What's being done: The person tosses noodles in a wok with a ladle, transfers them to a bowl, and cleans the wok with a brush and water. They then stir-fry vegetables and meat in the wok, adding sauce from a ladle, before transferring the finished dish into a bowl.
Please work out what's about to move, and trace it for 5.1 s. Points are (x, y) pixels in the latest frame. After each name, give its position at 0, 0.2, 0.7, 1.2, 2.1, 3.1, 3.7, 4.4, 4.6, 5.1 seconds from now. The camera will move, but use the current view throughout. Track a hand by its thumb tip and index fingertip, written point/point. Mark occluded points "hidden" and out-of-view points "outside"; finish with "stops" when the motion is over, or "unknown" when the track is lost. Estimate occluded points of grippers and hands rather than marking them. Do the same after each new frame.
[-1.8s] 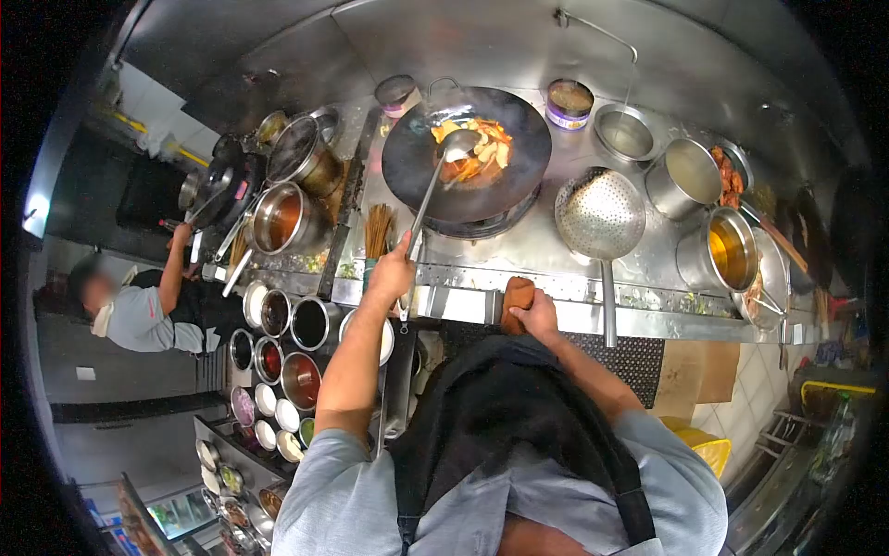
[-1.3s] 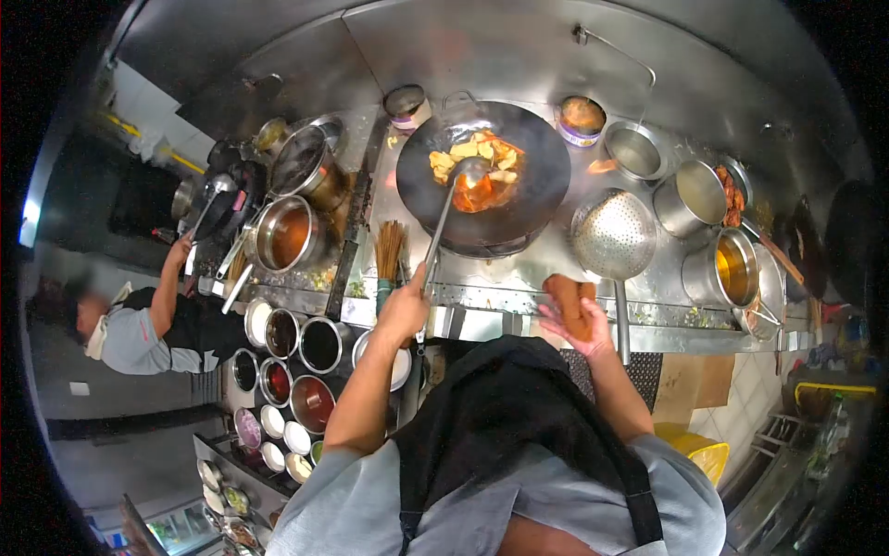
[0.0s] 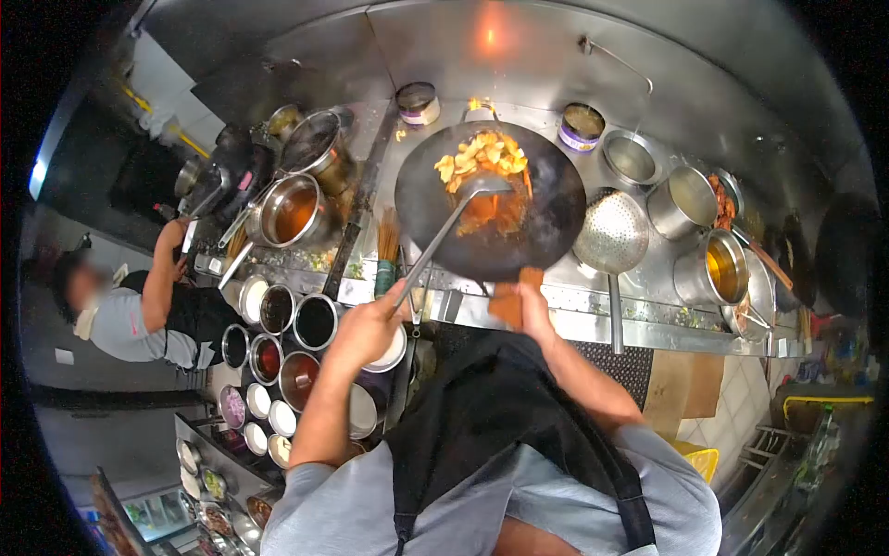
long-handled steel ladle: (439, 239) (449, 242) (437, 244) (440, 228) (443, 238) (440, 245) (450, 210) (444, 233) (451, 245) (453, 243)
black wok: (490, 200) (487, 177) (491, 176) (489, 168) (490, 174) (491, 178) (487, 167) (491, 198) (486, 179) (489, 180)
orange cloth: (513, 299) (505, 250) (511, 251) (505, 239) (500, 248) (504, 249) (503, 240) (510, 290) (500, 252) (504, 252)
stir-fried meat and vegetables: (482, 161) (484, 179) (496, 178) (493, 160) (486, 179) (489, 178) (493, 177) (480, 163) (483, 178) (482, 178)
left hand: (397, 320)/(402, 280) (407, 313)/(416, 278) (377, 324)/(385, 283) (398, 293)/(408, 259) (400, 300)/(405, 265) (397, 320)/(399, 282) (411, 268)/(419, 241) (396, 320)/(399, 282) (409, 316)/(410, 282) (410, 309)/(413, 276)
right hand: (515, 285)/(508, 281) (505, 237)/(496, 239) (513, 235)/(505, 236) (507, 228)/(501, 228) (500, 240)/(495, 241) (509, 234)/(501, 234) (503, 226)/(497, 228) (513, 277)/(500, 274) (500, 246)/(493, 247) (506, 241)/(501, 243)

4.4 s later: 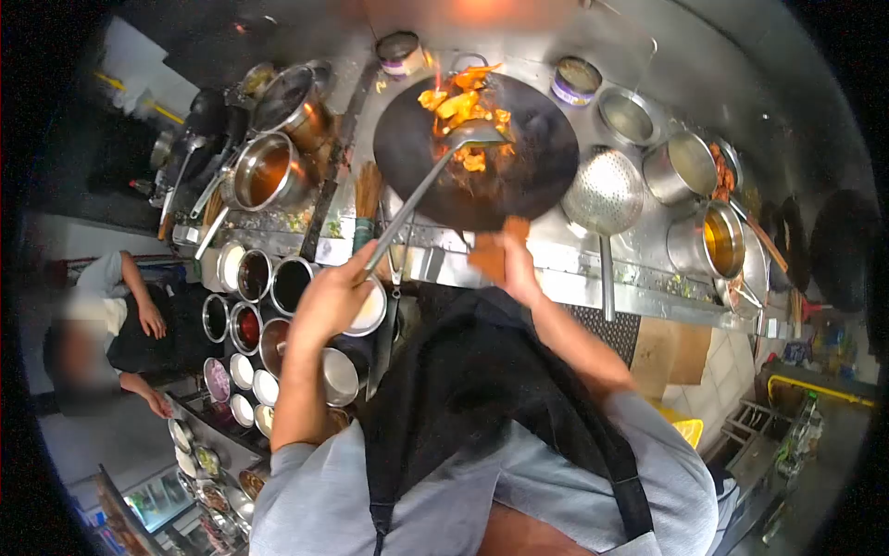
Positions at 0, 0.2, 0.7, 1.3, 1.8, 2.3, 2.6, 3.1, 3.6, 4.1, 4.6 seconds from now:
long-handled steel ladle: (421, 190) (429, 203) (431, 201) (432, 191) (432, 197) (435, 194) (413, 214) (412, 204) (398, 184) (471, 209) (504, 218)
black wok: (476, 150) (472, 133) (477, 136) (478, 139) (477, 141) (475, 139) (480, 150) (480, 150) (500, 127) (491, 161) (501, 164)
orange cloth: (495, 250) (484, 209) (489, 210) (487, 228) (486, 228) (486, 225) (499, 241) (501, 245) (509, 261) (507, 273) (546, 268)
stir-fried meat and vegetables: (465, 114) (469, 132) (469, 133) (474, 125) (475, 131) (478, 127) (483, 134) (481, 128) (502, 115) (512, 152) (508, 140)
left hand: (370, 287)/(372, 246) (385, 281)/(385, 244) (385, 274)/(388, 237) (397, 270)/(395, 234) (393, 276)/(393, 243) (396, 279)/(395, 242) (356, 319)/(356, 273) (358, 301)/(361, 256) (380, 252)/(384, 233) (449, 245)/(445, 250) (498, 286)/(502, 264)
right hand: (497, 237)/(483, 233) (485, 203)/(477, 204) (491, 198)/(485, 200) (489, 215)/(480, 214) (488, 215)/(478, 214) (488, 214)/(477, 214) (504, 224)/(493, 223) (504, 231)/(492, 230) (509, 249)/(518, 231) (510, 257)/(501, 255) (546, 249)/(535, 248)

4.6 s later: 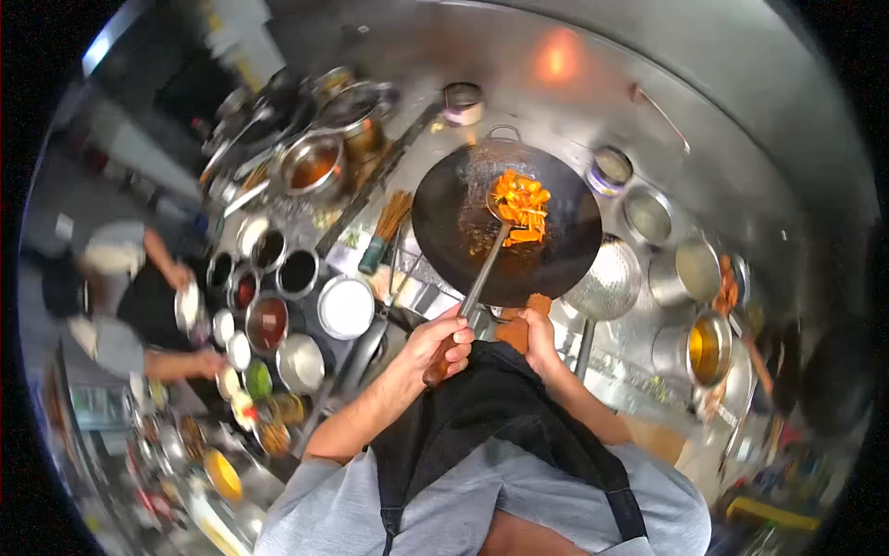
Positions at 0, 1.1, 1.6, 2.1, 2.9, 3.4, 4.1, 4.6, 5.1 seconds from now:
long-handled steel ladle: (488, 264) outside outside outside (468, 545) (511, 519) (499, 521) (489, 536) (523, 523)
black wok: (507, 222) (414, 547) (440, 524) (441, 517) (447, 515) (467, 488) (467, 485) (467, 480) (471, 471)
orange cloth: (520, 327) (513, 515) (545, 500) (545, 493) (527, 496) (538, 476) (541, 473) (542, 467) (543, 456)
stir-fried meat and vegetables: (521, 204) outside outside stops
left hand: (464, 320)/(474, 304) outside outside outside (515, 555)/(486, 551) (539, 534)/(531, 525) (526, 542)/(512, 527) (524, 554)/(498, 543) (547, 553)/(539, 535)
right hand: (525, 309)/(515, 306) (501, 520)/(488, 515) (532, 504)/(520, 498) (533, 497)/(523, 489) (516, 499)/(509, 495) (527, 477)/(523, 472) (532, 473)/(525, 470) (534, 468)/(525, 465) (534, 456)/(527, 451)

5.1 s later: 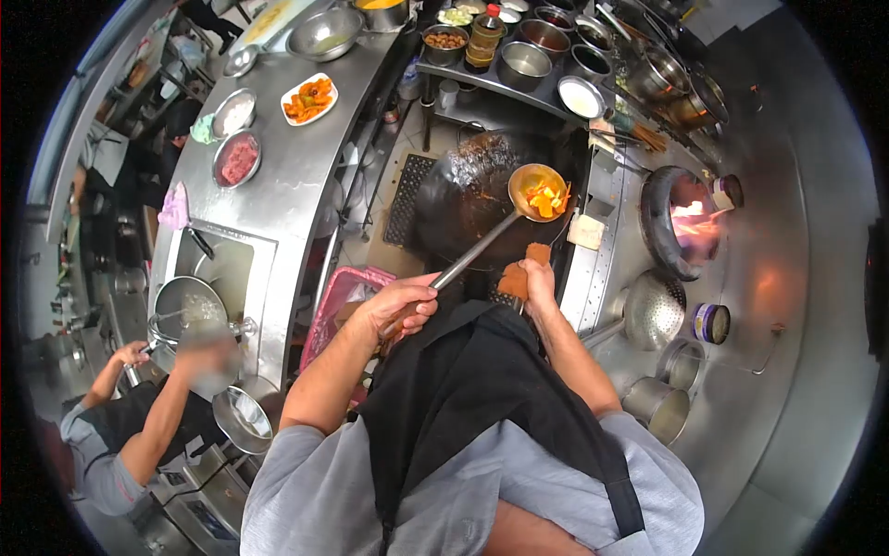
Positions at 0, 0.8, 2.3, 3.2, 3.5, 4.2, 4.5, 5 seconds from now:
long-handled steel ladle: (483, 245) (481, 224) (436, 220) (276, 150) (275, 151) (270, 155) (444, 130) (664, 102)
black wok: (493, 202) (487, 196) (474, 188) (493, 174) (509, 175) (601, 192) (679, 229) (699, 219)
orange cloth: (520, 275) (510, 267) (510, 268) (525, 264) (537, 268) (618, 292) (658, 287) (675, 237)
left hand: (434, 291)/(452, 278) (446, 268)/(460, 250) (395, 285)/(415, 260) (277, 208)/(265, 179) (275, 212)/(263, 184) (278, 217)/(280, 215) (416, 227)/(428, 198) (601, 148)/(606, 123)
right hand: (522, 262)/(522, 257) (509, 257)/(509, 248) (508, 255)/(510, 250) (529, 250)/(532, 238) (543, 249)/(541, 243) (628, 277)/(624, 276) (675, 278)/(668, 273) (687, 236)/(683, 236)

